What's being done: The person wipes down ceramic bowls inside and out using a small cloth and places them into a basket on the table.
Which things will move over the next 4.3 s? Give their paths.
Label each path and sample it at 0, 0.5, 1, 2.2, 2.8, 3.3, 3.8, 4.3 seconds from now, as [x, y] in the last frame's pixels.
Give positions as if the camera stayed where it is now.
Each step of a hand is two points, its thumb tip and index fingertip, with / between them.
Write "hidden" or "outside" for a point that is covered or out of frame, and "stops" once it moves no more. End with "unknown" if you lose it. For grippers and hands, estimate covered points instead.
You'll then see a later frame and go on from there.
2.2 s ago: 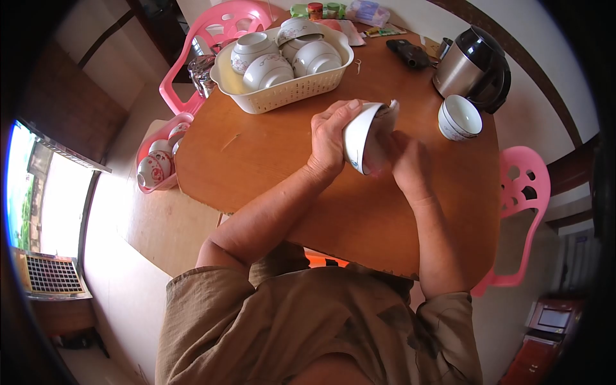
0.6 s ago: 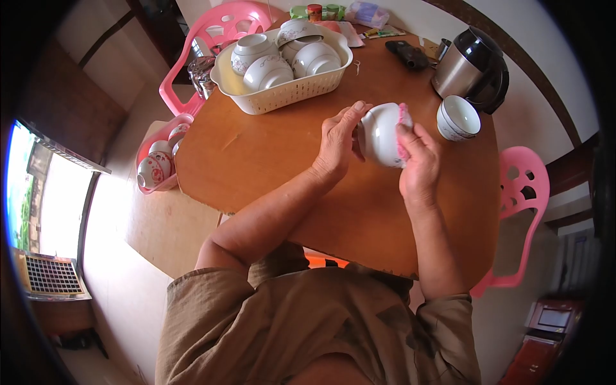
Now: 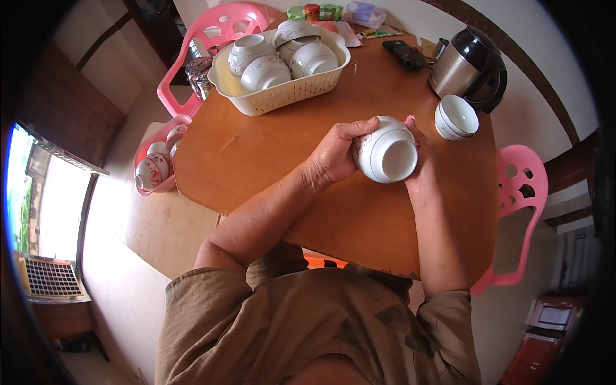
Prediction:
white floral ceramic bowl: [385, 149] [355, 142] [376, 139] [363, 132] [358, 131] [379, 150] [372, 143] [362, 138]
small pink-edged white cloth: [410, 122] [345, 131] [400, 128] [399, 132] [357, 140] [400, 130] [395, 128] [380, 127]
left hand: [373, 115]/[391, 124] [363, 129]/[361, 123] [360, 109]/[373, 123] [338, 100]/[358, 105] [341, 106]/[369, 114] [373, 123]/[380, 138] [354, 108]/[372, 116] [346, 104]/[363, 111]
right hand: [412, 118]/[404, 121] [340, 171]/[353, 147] [405, 117]/[391, 108] [399, 129]/[393, 121] [369, 145]/[362, 135] [407, 122]/[399, 118] [404, 122]/[397, 122] [385, 132]/[391, 118]

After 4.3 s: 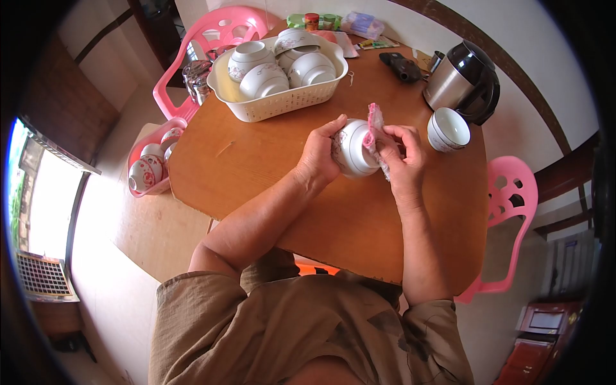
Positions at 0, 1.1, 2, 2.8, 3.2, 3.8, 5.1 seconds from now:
white floral ceramic bowl: [357, 148] [350, 136] [380, 160] [375, 157] [372, 166] [365, 144] [375, 143]
small pink-edged white cloth: [375, 139] [379, 144] [392, 132] [393, 145] [384, 156] [392, 168] [389, 159]
left hand: [343, 115]/[359, 122] [325, 108]/[346, 111] [388, 168]/[385, 157] [375, 162]/[378, 150] [376, 169]/[383, 156] [342, 112]/[359, 117] [366, 125]/[369, 129]
right hand: [380, 143]/[387, 130] [385, 138]/[383, 131] [401, 129]/[393, 127] [395, 132]/[403, 126] [385, 137]/[377, 128] [408, 125]/[381, 128] [407, 132]/[395, 126]

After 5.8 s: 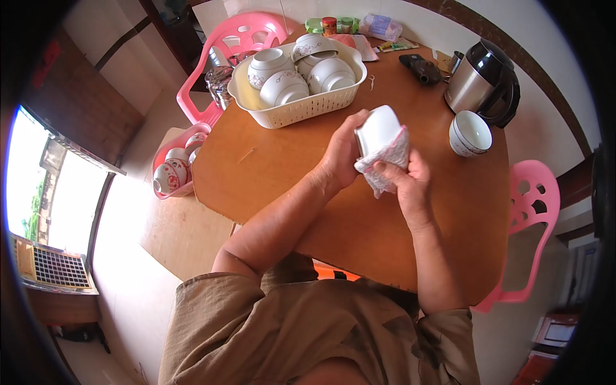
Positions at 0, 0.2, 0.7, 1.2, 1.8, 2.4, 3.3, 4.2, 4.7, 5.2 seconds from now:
white floral ceramic bowl: [381, 137] [398, 137] [373, 134] [383, 138] [364, 131] [383, 175] [378, 156] [383, 161] [386, 167] [395, 165]
small pink-edged white cloth: [385, 162] [402, 164] [374, 160] [386, 159] [390, 162] [393, 144] [393, 166] [392, 178] [414, 148] [413, 155]
left hand: [361, 110]/[387, 122] [390, 139]/[384, 124] [354, 112]/[374, 120] [375, 124]/[385, 125] [337, 102]/[367, 107] [382, 129]/[400, 139] [366, 118]/[385, 127] [375, 127]/[393, 131] [384, 124]/[395, 149] [391, 143]/[405, 141]
right hand: [379, 160]/[382, 150] [414, 144]/[407, 134] [374, 160]/[385, 154] [382, 161]/[382, 156] [395, 161]/[395, 148] [395, 150]/[396, 123] [388, 163]/[399, 159] [391, 153]/[385, 158] [412, 145]/[415, 139] [411, 143]/[409, 138]

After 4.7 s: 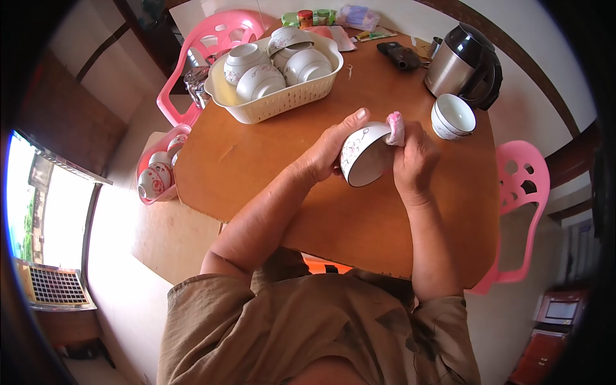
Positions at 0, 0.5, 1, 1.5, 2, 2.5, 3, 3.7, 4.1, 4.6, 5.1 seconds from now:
white floral ceramic bowl: [367, 153] [376, 150] [375, 149] [373, 147] [370, 150] [361, 140] [363, 152] [365, 149] [367, 152] [364, 142] [367, 137]
small pink-edged white cloth: [394, 132] [394, 139] [387, 162] [388, 145] [384, 145] [370, 148] [376, 135] [383, 121] [365, 179] [353, 144] [385, 142]
left hand: [361, 109]/[375, 135] [369, 128]/[385, 126] [374, 138]/[380, 122] [369, 132]/[374, 125] [363, 120]/[374, 128] [345, 115]/[361, 110] [350, 113]/[376, 123] [350, 111]/[376, 122] [355, 119]/[373, 131] [339, 112]/[359, 123] [346, 106]/[373, 120]
right hand: [392, 129]/[394, 122] [391, 127]/[389, 123] [382, 133]/[377, 124] [385, 129]/[376, 130] [384, 131]/[382, 120] [366, 140]/[370, 138] [365, 140]/[384, 113] [375, 135]/[368, 127] [357, 163]/[353, 165] [348, 164]/[349, 154] [358, 161]/[366, 141]

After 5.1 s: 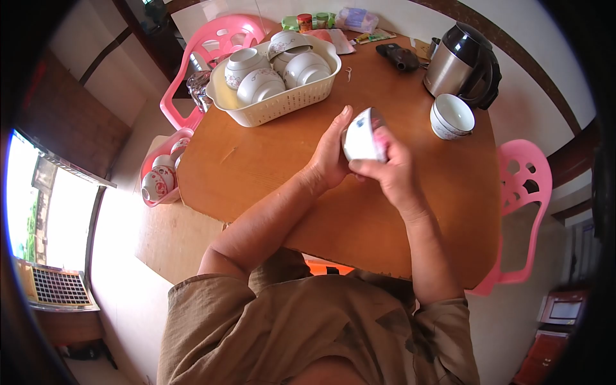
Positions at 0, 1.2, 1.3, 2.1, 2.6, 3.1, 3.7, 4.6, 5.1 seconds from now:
white floral ceramic bowl: [364, 138] hidden hidden [360, 124] [361, 117] [362, 117] [366, 124] [364, 128] [356, 116]
small pink-edged white cloth: [381, 142] [362, 130] [366, 129] [379, 125] [363, 140] [380, 134] [393, 135] [392, 131] [379, 140]
left hand: [343, 107]/[370, 121] [376, 146]/[369, 130] [380, 144]/[368, 121] [347, 124]/[362, 115] [347, 120]/[367, 119] [347, 125]/[359, 113] [361, 142]/[353, 118] [360, 151]/[347, 113] [342, 129]/[345, 114]
right hand: [355, 162]/[362, 142] [360, 143]/[367, 128] [371, 136]/[377, 121] [379, 131]/[388, 122] [367, 138]/[381, 136] [384, 128]/[394, 127] [399, 124]/[404, 115] [396, 123]/[392, 107] [380, 136]/[375, 118]

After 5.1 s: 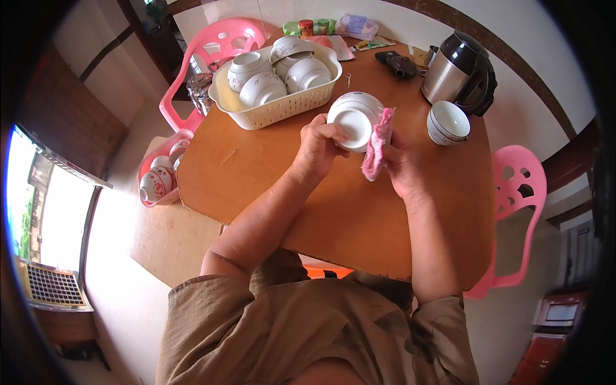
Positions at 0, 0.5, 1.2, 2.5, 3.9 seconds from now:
white floral ceramic bowl: [356, 121] [376, 147] [358, 131] [355, 125] [362, 132]
small pink-edged white cloth: [378, 144] [398, 144] [373, 138] [362, 139] [400, 128]
left hand: [343, 134]/[346, 119] [376, 171]/[375, 116] [347, 121]/[357, 121] [336, 107]/[359, 116] [336, 103]/[353, 124]
right hand: [380, 141]/[374, 123] [404, 133]/[390, 125] [369, 138]/[382, 112] [351, 152]/[373, 119] [384, 149]/[385, 142]

